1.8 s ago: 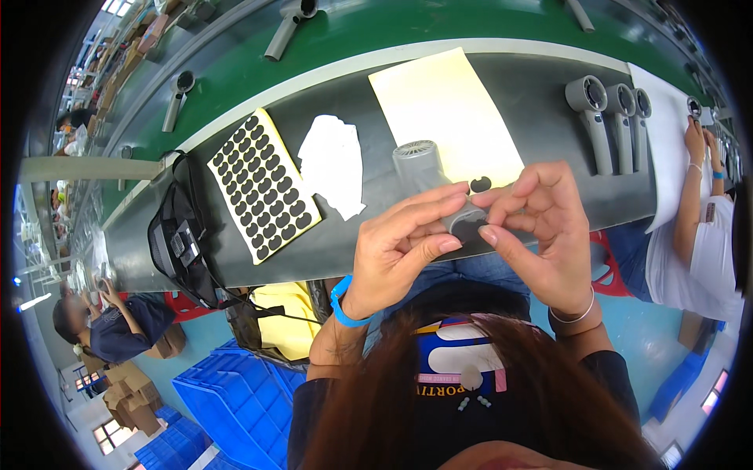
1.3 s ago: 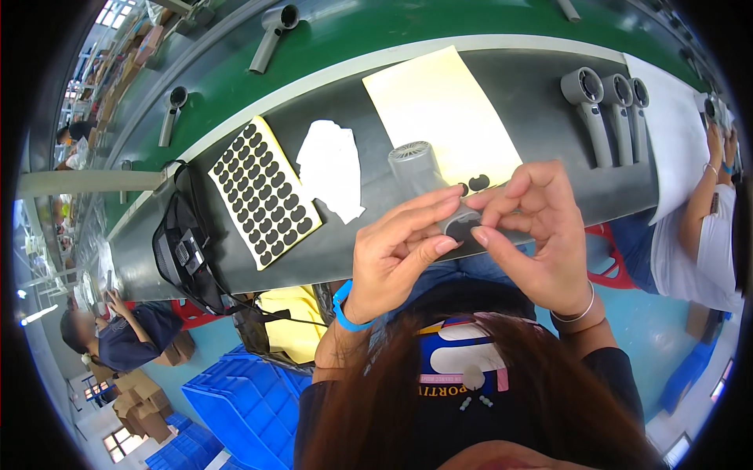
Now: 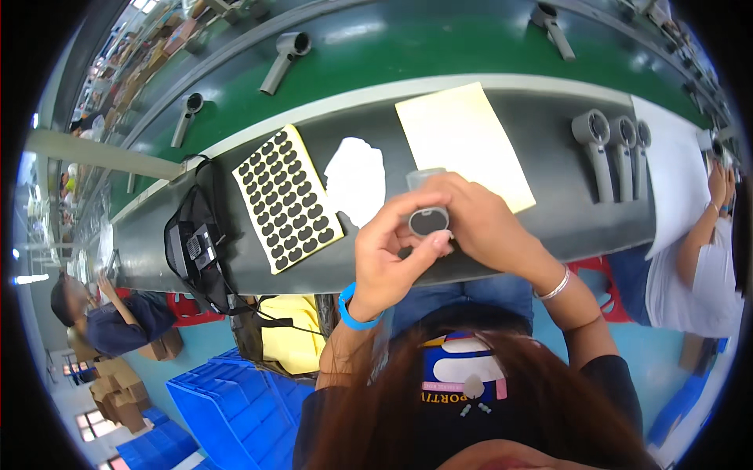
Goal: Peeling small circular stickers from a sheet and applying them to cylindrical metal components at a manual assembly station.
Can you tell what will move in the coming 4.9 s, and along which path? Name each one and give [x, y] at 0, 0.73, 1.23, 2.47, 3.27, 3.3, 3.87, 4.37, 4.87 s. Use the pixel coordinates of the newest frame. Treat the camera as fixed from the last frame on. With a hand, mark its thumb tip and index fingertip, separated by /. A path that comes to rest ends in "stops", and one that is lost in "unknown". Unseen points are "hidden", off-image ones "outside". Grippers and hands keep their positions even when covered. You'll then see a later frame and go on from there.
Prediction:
gray handheld fan housing: [426, 194] [454, 17] [425, 17] stops
gray handheld fan housing: [553, 29] [553, 29] [553, 29] [512, 13] [488, 173] [489, 176] [489, 174] [488, 169] [488, 167]
black round sticker: hidden hidden [468, 212] [547, 16] [520, 187] [524, 195] [490, 220] stops
left hand: [438, 232]/[439, 201] [460, 222]/[444, 172] [458, 225]/[442, 163] [453, 211]/[441, 171] [458, 201]/[469, 174] [460, 204]/[472, 176] [477, 235]/[483, 185] [478, 229]/[486, 189] [480, 228]/[486, 189]
right hand: [447, 225]/[428, 194] [471, 40]/[451, 23] [460, 209]/[458, 199] [525, 33]/[554, 25] [536, 202]/[541, 187] [536, 207]/[542, 192] [509, 223]/[528, 186] stops

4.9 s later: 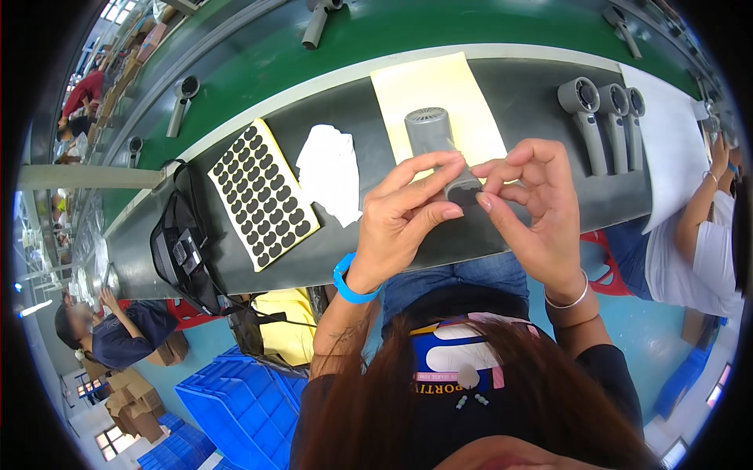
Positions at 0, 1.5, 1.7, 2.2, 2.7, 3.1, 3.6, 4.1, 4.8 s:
gray handheld fan housing: [438, 148] [445, 142] [431, 141] [419, 11] outside stops
gray handheld fan housing: [587, 122] [587, 122] [587, 122] [587, 122] [587, 122] [587, 122] [584, 118] [531, 111] [437, 166]
black round sticker: [462, 196] [458, 192] [440, 179] hidden hidden hidden hidden hidden hidden
black round sticker: hidden hidden hidden [455, 185] [455, 185] [462, 173] hidden hidden [492, 222]
left hand: [456, 209]/[460, 166] [448, 195]/[453, 167] [441, 184]/[441, 153] [394, 143]/[384, 111] [433, 191]/[416, 141] [434, 191]/[419, 141] [427, 192]/[417, 142] [437, 185]/[419, 132] [453, 213]/[464, 171]
right hand: [487, 199]/[507, 156] [504, 188]/[499, 141] [453, 171]/[425, 137] [437, 38]/[412, 24] [468, 82]/[465, 76] [472, 172]/[475, 166] [588, 147]/[608, 133] [546, 126]/[572, 87] [498, 207]/[518, 167]

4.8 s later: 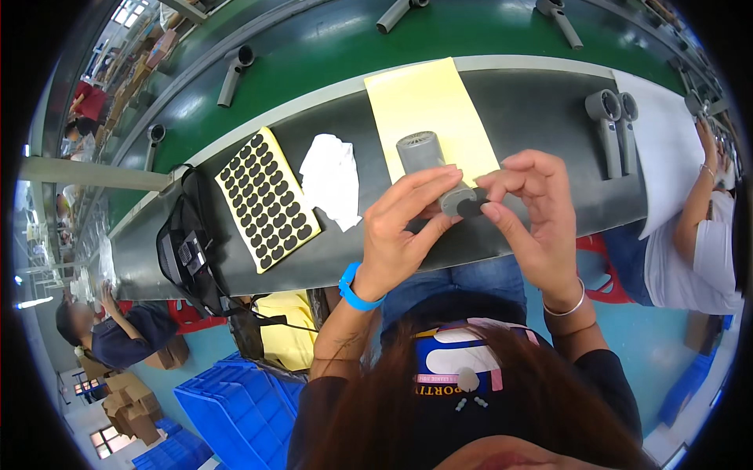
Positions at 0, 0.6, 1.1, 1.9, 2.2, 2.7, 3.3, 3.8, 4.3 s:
gray handheld fan housing: [431, 172] [437, 167] [440, 165] [444, 162] [446, 164] [446, 161] [400, 155] outside [393, 3]
black round sticker: [469, 208] [473, 202] [477, 195] [485, 191] [490, 194] [484, 196] hidden hidden hidden
left hand: [446, 216]/[456, 176] [457, 227]/[463, 181] [458, 223]/[463, 182] [461, 215]/[469, 185] [461, 219]/[469, 189] [464, 217]/[471, 188] [438, 204]/[432, 177] [426, 182]/[412, 142] [422, 198]/[411, 158]
right hand: [488, 208]/[504, 169] [487, 211]/[508, 162] [486, 210]/[509, 162] [485, 210]/[510, 162] [490, 209]/[515, 163] [494, 206]/[521, 159] [446, 190]/[413, 159] [440, 22]/[426, 10] [442, 181]/[442, 170]

